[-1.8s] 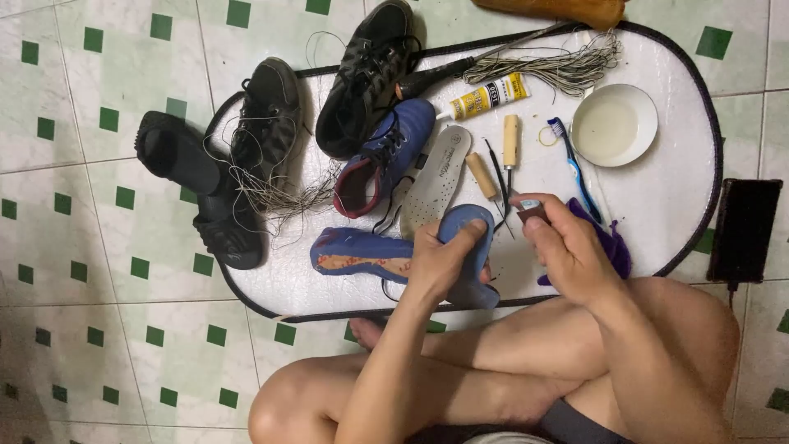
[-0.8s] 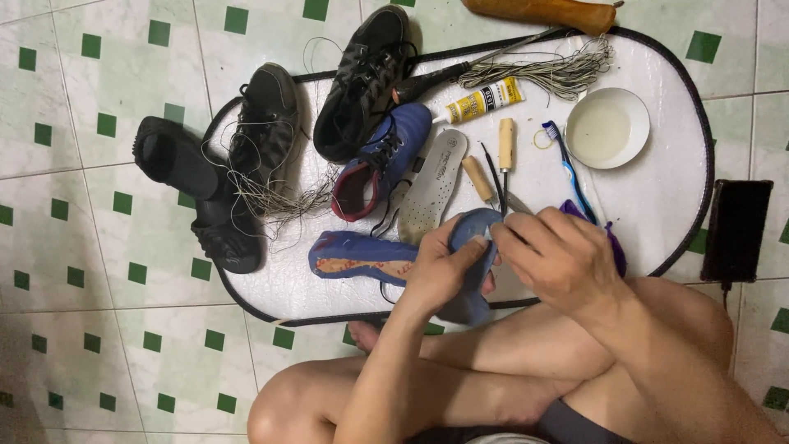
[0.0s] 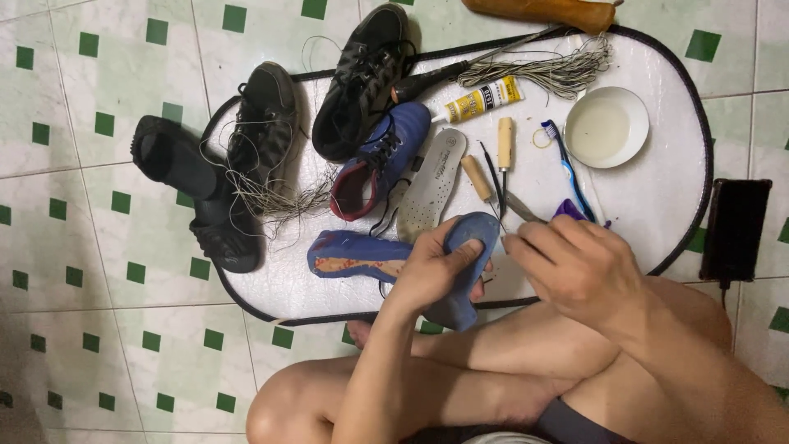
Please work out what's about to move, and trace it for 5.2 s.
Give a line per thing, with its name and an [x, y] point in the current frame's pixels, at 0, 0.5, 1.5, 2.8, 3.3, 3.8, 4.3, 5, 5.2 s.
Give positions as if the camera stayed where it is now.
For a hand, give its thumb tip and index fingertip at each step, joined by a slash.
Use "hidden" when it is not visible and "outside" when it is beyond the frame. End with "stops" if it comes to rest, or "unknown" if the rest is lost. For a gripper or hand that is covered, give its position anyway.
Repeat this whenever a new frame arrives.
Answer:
blue rubber shoe sole: [465, 270] [462, 270] [464, 280] [458, 288] [455, 291] [484, 240] [475, 239] stops
sandpaper piece with blue checked backing: [507, 242] [492, 229] hidden hidden hidden [520, 234] [493, 221] [480, 225] [484, 222]
left hand: [484, 240]/[489, 245] [482, 238]/[486, 242] [485, 255]/[494, 252] [482, 267]/[493, 264] [482, 271]/[477, 275] [466, 214]/[499, 208] [439, 216]/[502, 202] stops
right hand: [520, 250]/[514, 246] [510, 231]/[498, 229] [511, 239]/[517, 242] [508, 257]/[510, 253] [504, 251]/[509, 249] [529, 239]/[524, 232] [497, 225]/[492, 218] [486, 229]/[478, 227] [495, 230]/[486, 222]

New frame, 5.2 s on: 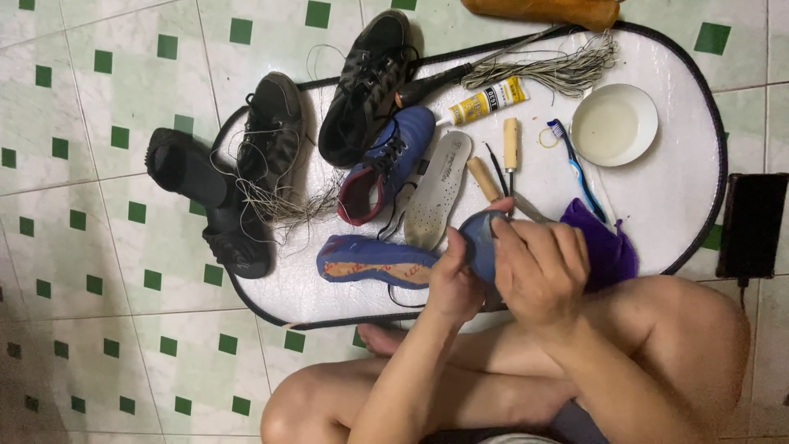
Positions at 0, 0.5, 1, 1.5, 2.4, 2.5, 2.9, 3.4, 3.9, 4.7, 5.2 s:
blue rubber shoe sole: [481, 248] [480, 254] [488, 256] [481, 258] [481, 281] [481, 280] [481, 278] [482, 280] [474, 285] [458, 274] [457, 268]
sandpaper piece with blue checked backing: [489, 226] [488, 242] [494, 223] [499, 238] [501, 264] hidden hidden hidden hidden [561, 187] [561, 187]
awl with tan wooden handle and thin needle: [483, 179] [483, 179] [483, 179] [483, 179] [483, 179] [483, 179] [483, 179] [483, 179] [483, 179] [483, 179] [491, 161]
left hand: [443, 219]/[507, 202] [441, 223]/[501, 202] [456, 219]/[514, 210] [442, 215]/[510, 204] [482, 212]/[518, 252] [468, 210]/[515, 261] [469, 213]/[512, 262] [461, 208]/[518, 263] [461, 203]/[509, 255] [457, 219]/[465, 228] [457, 214]/[460, 226]
right hand: [500, 233]/[492, 226] [502, 243]/[489, 242] [507, 233]/[496, 218] [517, 246]/[504, 237] [509, 253]/[505, 262] [510, 243]/[516, 249] [520, 247]/[522, 243] [515, 235]/[525, 227] [529, 191]/[524, 196] [496, 203]/[493, 210] [491, 194]/[496, 205]

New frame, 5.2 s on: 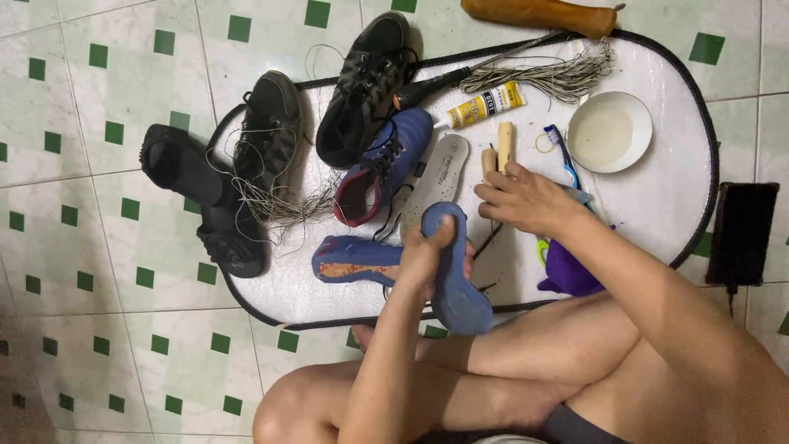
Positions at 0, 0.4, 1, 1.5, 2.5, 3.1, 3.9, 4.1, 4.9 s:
sandpaper piece with blue checked backing: [576, 195] [576, 195] [576, 195] [576, 195] [576, 195] [576, 195] [576, 195] [576, 195] [539, 185]
awl with tan wooden handle and thin needle: [489, 164] [513, 185] [502, 229] [494, 211] [483, 187] [495, 213] stops
left hand: [454, 216]/[457, 228] [392, 208]/[461, 221] [411, 207]/[484, 224] [414, 209]/[484, 224] [418, 206]/[485, 248] [443, 219]/[473, 270] [452, 220]/[479, 264] [461, 229]/[491, 277] [440, 205]/[452, 244]
right hand: [488, 197]/[492, 208] [528, 203]/[523, 205] [526, 235]/[514, 231] [516, 239]/[511, 239] [482, 202]/[482, 187] [487, 243]/[492, 259] [499, 257]/[487, 263] [500, 253]/[490, 262] [541, 197]/[556, 171]

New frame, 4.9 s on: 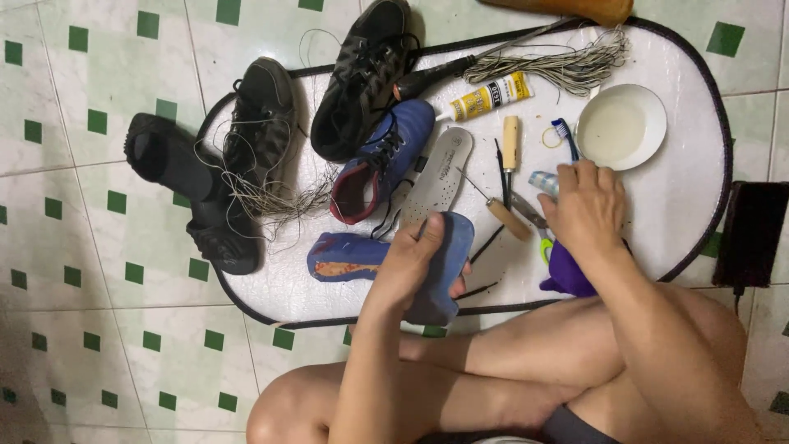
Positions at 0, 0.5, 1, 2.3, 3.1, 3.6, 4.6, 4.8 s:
blue rubber shoe sole: [441, 269] [455, 268] [466, 271] [464, 288] [464, 291] stops
sandpaper piece with blue checked backing: [546, 183] [538, 194] [515, 239] hidden hidden hidden hidden hidden
left hand: [443, 207]/[455, 247] [490, 259]/[483, 257] [492, 251]/[489, 275] [439, 215]/[498, 276] [457, 221]/[491, 262] [458, 224]/[493, 262] [460, 223]/[491, 261] [456, 224]/[483, 261]
right hand: [547, 195]/[563, 168] [544, 203]/[547, 198] [524, 242]/[517, 235] [492, 226]/[500, 242] [497, 250]/[495, 269] [492, 254]/[504, 254] [476, 275]/[487, 251] [471, 320]/[479, 268]

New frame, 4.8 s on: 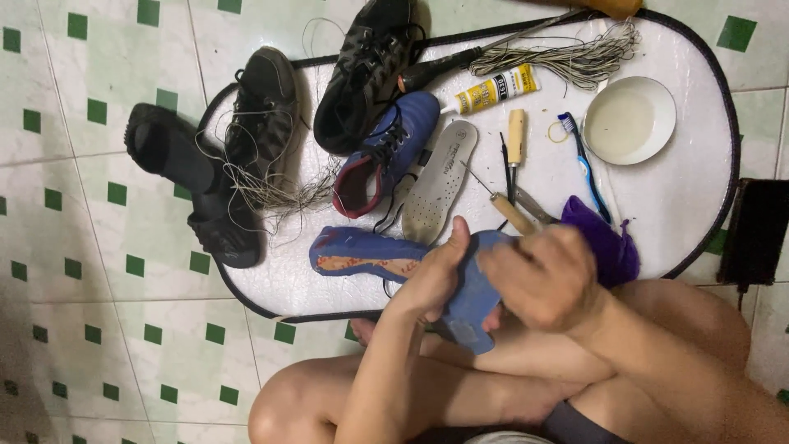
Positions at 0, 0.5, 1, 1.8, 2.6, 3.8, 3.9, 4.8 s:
blue rubber shoe sole: [472, 292] [479, 289] [486, 286] [489, 278] [483, 277] [550, 269] stops
left hand: [464, 220]/[489, 258] [467, 218]/[491, 255] [456, 220]/[529, 235] [488, 210]/[494, 241] [471, 206]/[470, 225] [506, 256]/[504, 259] [506, 251]/[505, 256] [509, 252]/[511, 263]
right hand: [479, 318]/[486, 265] [488, 306]/[495, 258] [545, 264]/[546, 250] [521, 233]/[522, 236] [517, 243]/[522, 242] [579, 275]/[585, 288] [582, 274]/[589, 285] [566, 256]/[560, 263]

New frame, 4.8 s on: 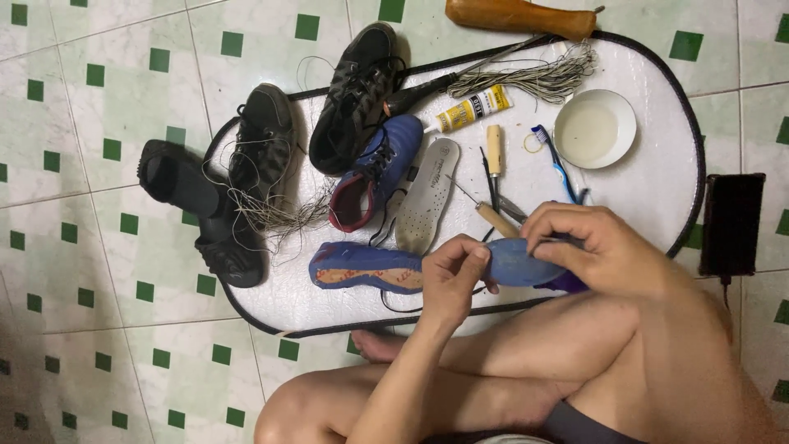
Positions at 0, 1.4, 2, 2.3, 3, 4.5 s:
blue rubber shoe sole: [524, 263] [522, 265] [507, 258] [508, 266] [503, 257] [473, 247]
left hand: [485, 249]/[489, 260] [493, 254]/[498, 239] [495, 255]/[499, 239] [490, 250]/[495, 237] [486, 251]/[465, 259] [449, 240]/[418, 262]
right hand: [535, 249]/[530, 255] [528, 235]/[528, 238] [498, 268]/[507, 274] [518, 252]/[520, 249] [501, 256]/[500, 256] [466, 235]/[464, 242]

